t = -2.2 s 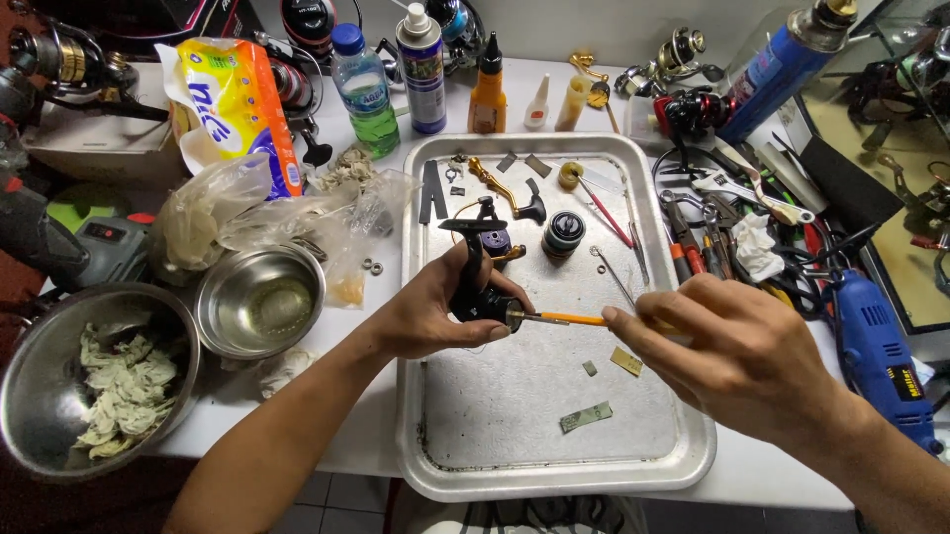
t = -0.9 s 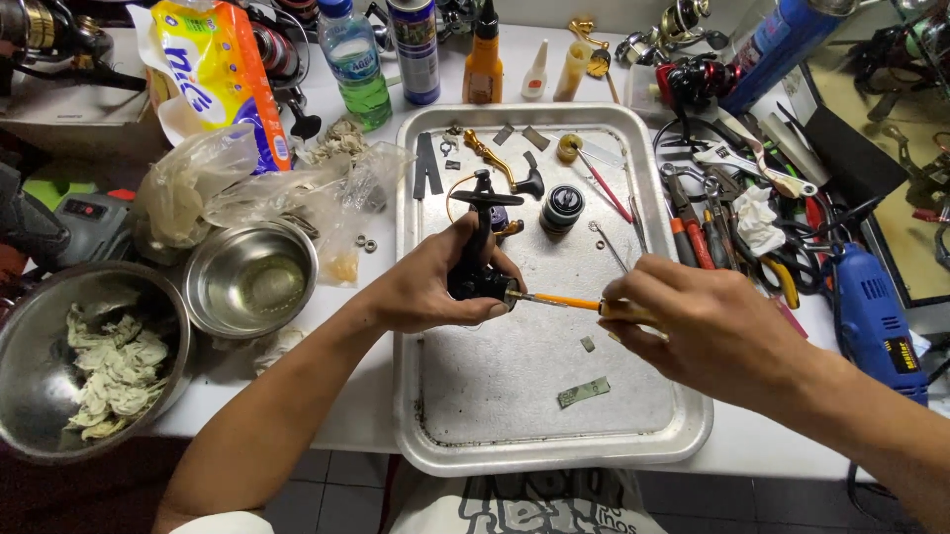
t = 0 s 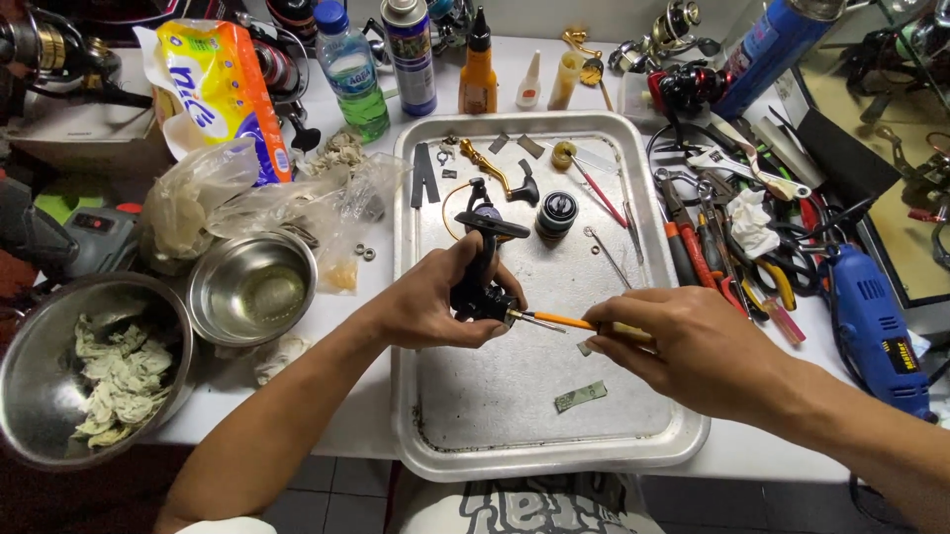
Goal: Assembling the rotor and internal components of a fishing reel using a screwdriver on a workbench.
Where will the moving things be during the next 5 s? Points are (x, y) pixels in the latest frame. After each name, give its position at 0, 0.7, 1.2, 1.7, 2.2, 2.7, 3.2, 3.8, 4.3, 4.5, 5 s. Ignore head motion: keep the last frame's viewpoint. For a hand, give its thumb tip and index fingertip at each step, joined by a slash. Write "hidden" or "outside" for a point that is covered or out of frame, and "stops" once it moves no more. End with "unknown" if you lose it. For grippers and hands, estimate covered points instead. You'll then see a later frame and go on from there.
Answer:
black fishing reel body: (479, 294) (473, 291) (471, 296) (474, 299) (471, 293) (473, 292) (468, 266) (506, 281) stops
yellow and orange screwdriver: (609, 329) (596, 317) (594, 320) (578, 328) (570, 321) (584, 315) (587, 280) (578, 303) (568, 326) stops
left hand: (505, 334)/(513, 289) (493, 328)/(487, 286) (491, 337)/(506, 293) (495, 337)/(494, 292) (493, 330)/(494, 283) (495, 325)/(485, 279) (459, 249)/(464, 230) (488, 287)/(508, 247) (490, 257)/(516, 250) (505, 284)/(521, 262) (534, 329)/(541, 295)
right hand: (589, 346)/(586, 326) (602, 333)/(564, 302) (604, 335)/(565, 309) (587, 332)/(555, 312) (575, 324)/(547, 304) (583, 316)/(552, 297) (592, 294)/(576, 273) (559, 322)/(541, 306) (556, 312)/(558, 299) (528, 314)/(532, 322) (532, 286)/(525, 298)

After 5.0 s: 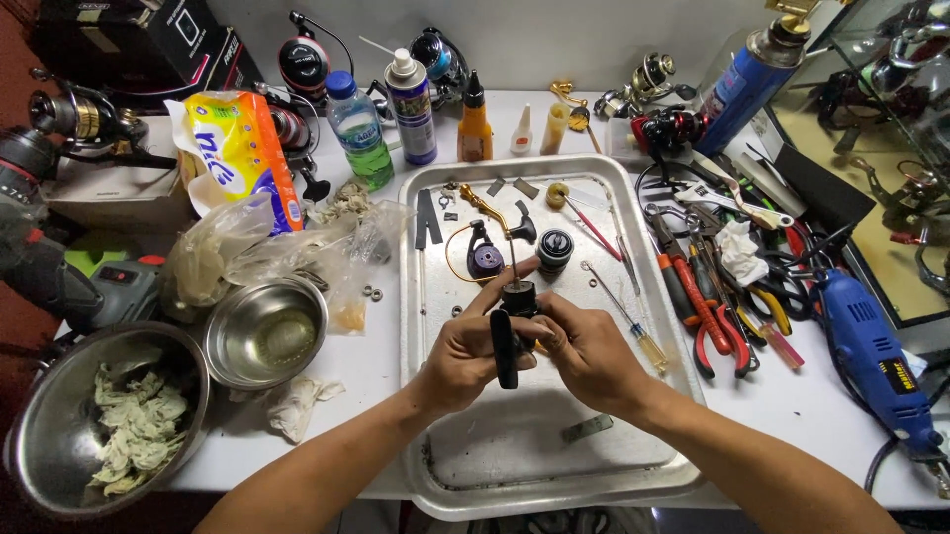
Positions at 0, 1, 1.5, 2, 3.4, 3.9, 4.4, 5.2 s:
black fishing reel body: (514, 316) (504, 310) (508, 335) (508, 334) (475, 304) (480, 335) (461, 372) (505, 380)
small black round cap: hidden hidden (586, 327) (588, 325) (545, 307) stops
crumpled white tissue: (741, 252) (741, 252) (741, 252) (741, 252) (741, 252) (740, 247) (651, 243) (541, 331)
left hand: (538, 361)/(542, 328) (488, 307)/(510, 300) (477, 310)/(508, 247) (484, 312)/(510, 248) (476, 288)/(469, 224) (495, 326)/(517, 289) (478, 342)/(509, 246) (526, 326)/(531, 323)
right hand: (533, 320)/(528, 332) (556, 324)/(553, 302) (596, 334)/(571, 318) (603, 327)/(570, 319) (553, 318)/(542, 287) (727, 247)/(752, 231) (655, 245)/(651, 217) (537, 333)/(532, 314)

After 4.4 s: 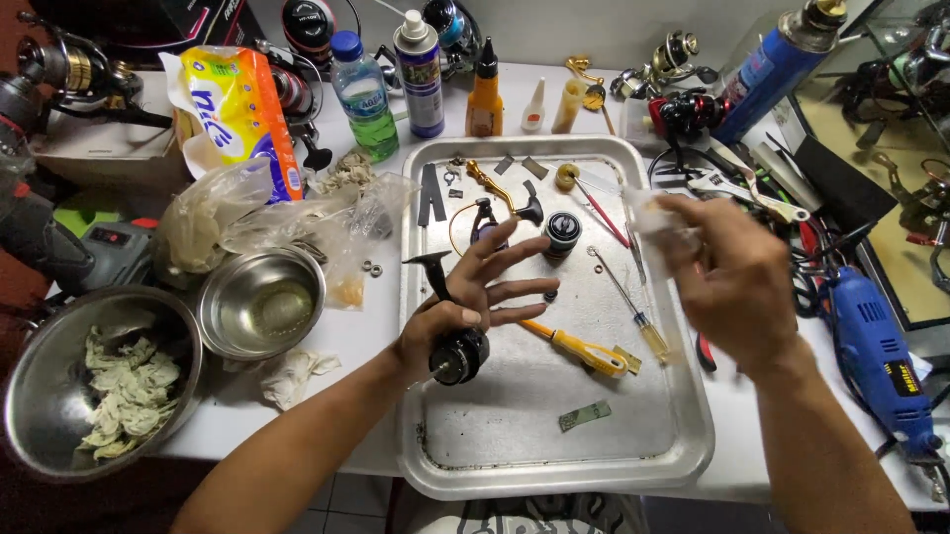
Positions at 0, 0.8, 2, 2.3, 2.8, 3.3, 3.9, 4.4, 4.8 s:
black fishing reel body: (457, 353) (501, 362) (480, 375) (489, 398) (478, 326) (454, 296) (434, 268) stops
yellow and orange screwdriver: (573, 344) (573, 344) (573, 344) (573, 344) (573, 344) (561, 341) (546, 346) (542, 344) (548, 328)
crumpled white tissue: (662, 227) (542, 313) (762, 229) stops
left hand: (476, 323)/(513, 223) (526, 308)/(532, 306) (509, 284)/(559, 325) (520, 296)/(562, 384) (424, 244)/(533, 269) (403, 252)/(496, 227) (411, 237)/(437, 224) (413, 234)/(442, 223) (432, 249)/(444, 232)
right hand: (666, 230)/(663, 201) (537, 316)/(534, 296) (550, 317)/(549, 249) (538, 328)/(515, 318) (582, 279)/(591, 270) (582, 371)/(586, 346) (565, 368)/(568, 369) (556, 369)/(563, 369) (555, 352)/(556, 323)

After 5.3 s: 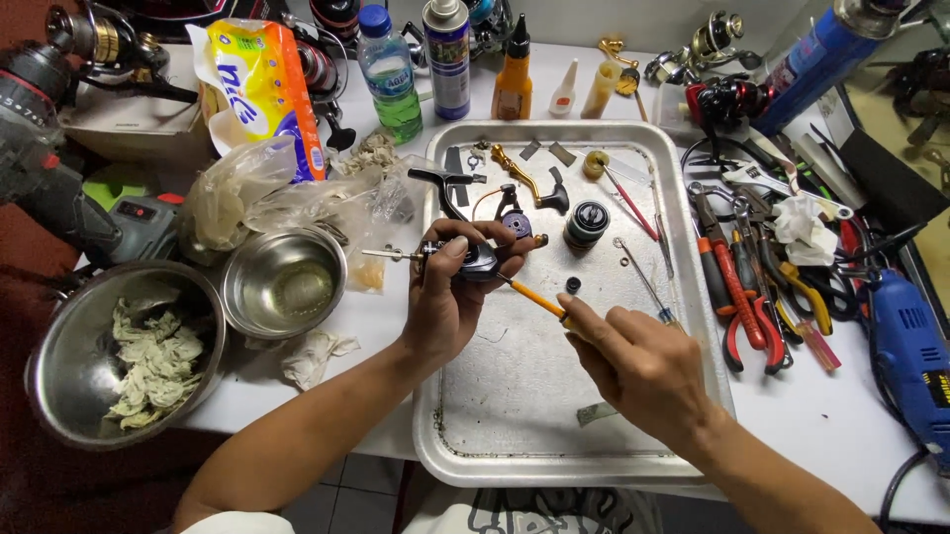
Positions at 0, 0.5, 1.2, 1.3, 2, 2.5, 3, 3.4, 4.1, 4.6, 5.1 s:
black fishing reel body: (468, 263) (472, 259) (483, 262) (482, 262) (490, 271) (491, 270) (499, 276) (495, 272) (505, 285) (516, 296) (518, 291)
yellow and orange screwdriver: (576, 319) (577, 321) (584, 318) (582, 320) (592, 326) (593, 328) (593, 333) (593, 330) (597, 327) (602, 329) (597, 313)
left hand: (467, 242)/(477, 242) (462, 239)/(477, 242) (477, 242)/(488, 245) (475, 241)/(485, 242) (487, 255)/(498, 252) (482, 248)/(497, 247) (491, 257)/(504, 253) (487, 255)/(500, 251) (502, 269)/(514, 262) (524, 284)/(534, 274) (508, 284)/(532, 269)
right hand: (575, 335)/(565, 299) (581, 330)/(563, 338) (586, 326)/(575, 334) (581, 329)/(576, 327) (573, 343)/(586, 329) (581, 341)/(584, 321) (578, 346)/(579, 331) (578, 341)/(581, 326) (578, 326)/(569, 318) (585, 329)/(597, 327) (557, 316)/(546, 308)

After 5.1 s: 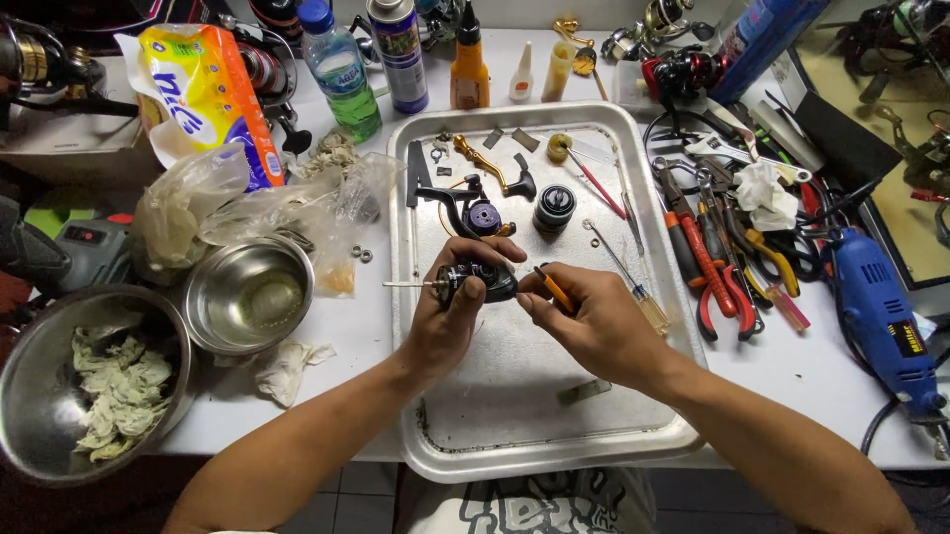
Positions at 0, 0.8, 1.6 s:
black fishing reel body: (484, 283) (442, 253) (438, 253)
yellow and orange screwdriver: (564, 298) (533, 285) (528, 260)
left hand: (472, 277)/(497, 259) (427, 224)/(456, 230) (419, 240)/(445, 227)
right hand: (528, 304)/(517, 297) (477, 283)/(482, 268) (480, 272)/(485, 256)

